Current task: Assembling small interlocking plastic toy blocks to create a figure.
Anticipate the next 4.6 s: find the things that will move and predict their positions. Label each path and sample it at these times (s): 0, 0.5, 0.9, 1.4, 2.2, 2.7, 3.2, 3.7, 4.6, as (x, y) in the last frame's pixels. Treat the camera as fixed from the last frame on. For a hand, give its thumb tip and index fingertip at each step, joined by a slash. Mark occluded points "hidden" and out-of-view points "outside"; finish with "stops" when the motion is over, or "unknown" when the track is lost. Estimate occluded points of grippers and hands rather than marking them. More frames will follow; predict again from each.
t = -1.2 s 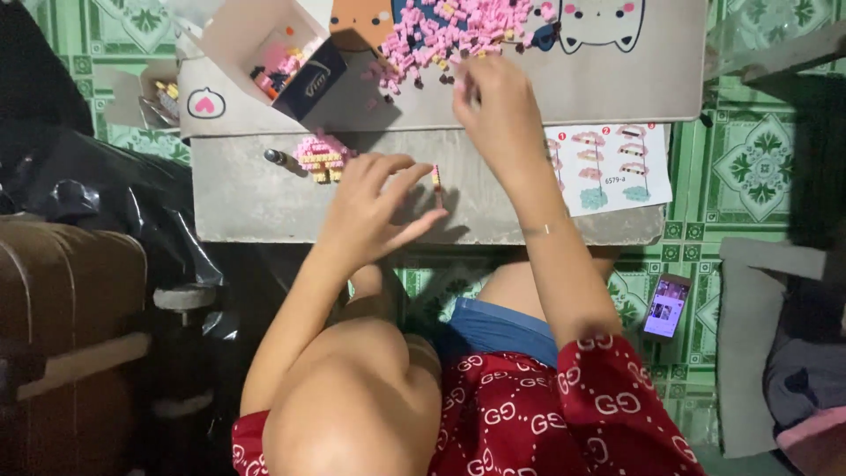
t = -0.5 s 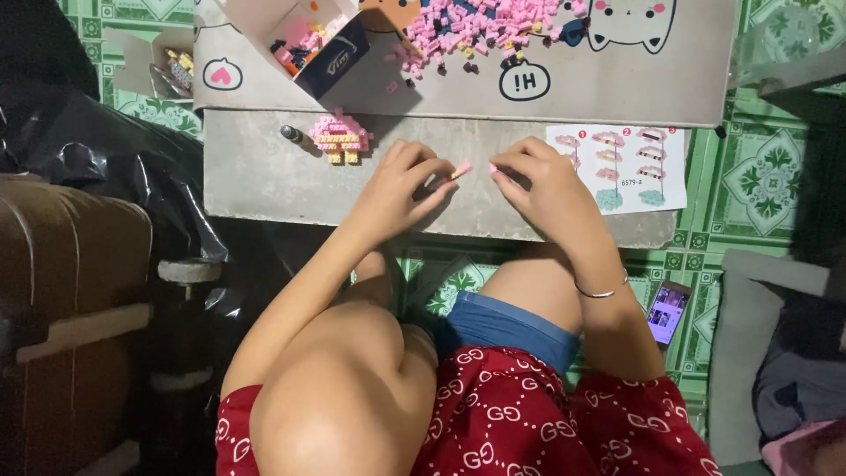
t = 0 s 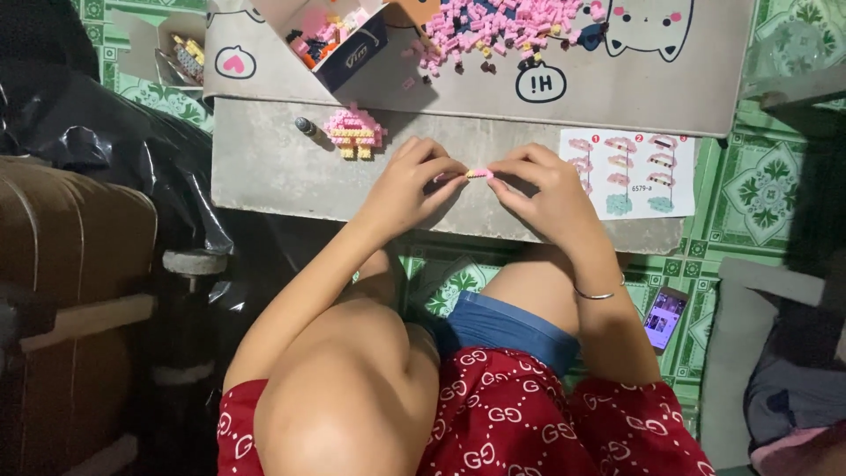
small pink block: hidden hidden hidden (494, 122) (499, 166) (493, 166) (476, 176) stops
right hand: (491, 180)/(488, 169) (488, 181)/(486, 175) (501, 61)/(501, 52) (495, 121)/(494, 116) (507, 179)/(498, 172) (505, 177)/(497, 168) (481, 182)/(477, 170) stops

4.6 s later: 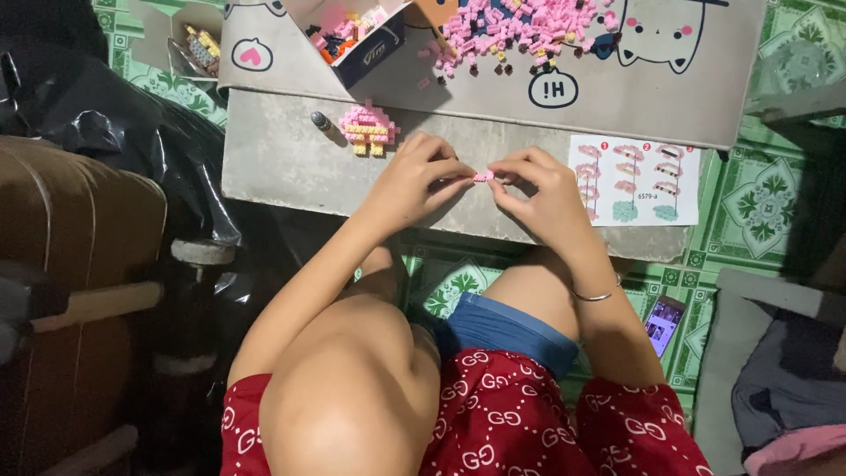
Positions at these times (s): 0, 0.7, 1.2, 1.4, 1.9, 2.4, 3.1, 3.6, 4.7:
pink and yellow block strip: (464, 178) (463, 178) (464, 179) (462, 177) (460, 176) (457, 193) stops
small pink block: hidden hidden hidden hidden hidden (486, 155) (483, 152) (462, 169) (463, 170)
left hand: (469, 183)/(468, 175) (469, 183)/(467, 176) (469, 184)/(468, 176) (472, 185)/(468, 161) (452, 195)/(451, 154) (441, 179)/(455, 148) (458, 190)/(453, 165) stops
right hand: (491, 183)/(487, 169) (490, 182)/(487, 170) (492, 179)/(486, 172) (516, 83)/(510, 76) (504, 44)/(509, 46) (490, 155)/(485, 147) (485, 161)/(482, 152) (466, 175)/(463, 170) (467, 176)/(465, 174)

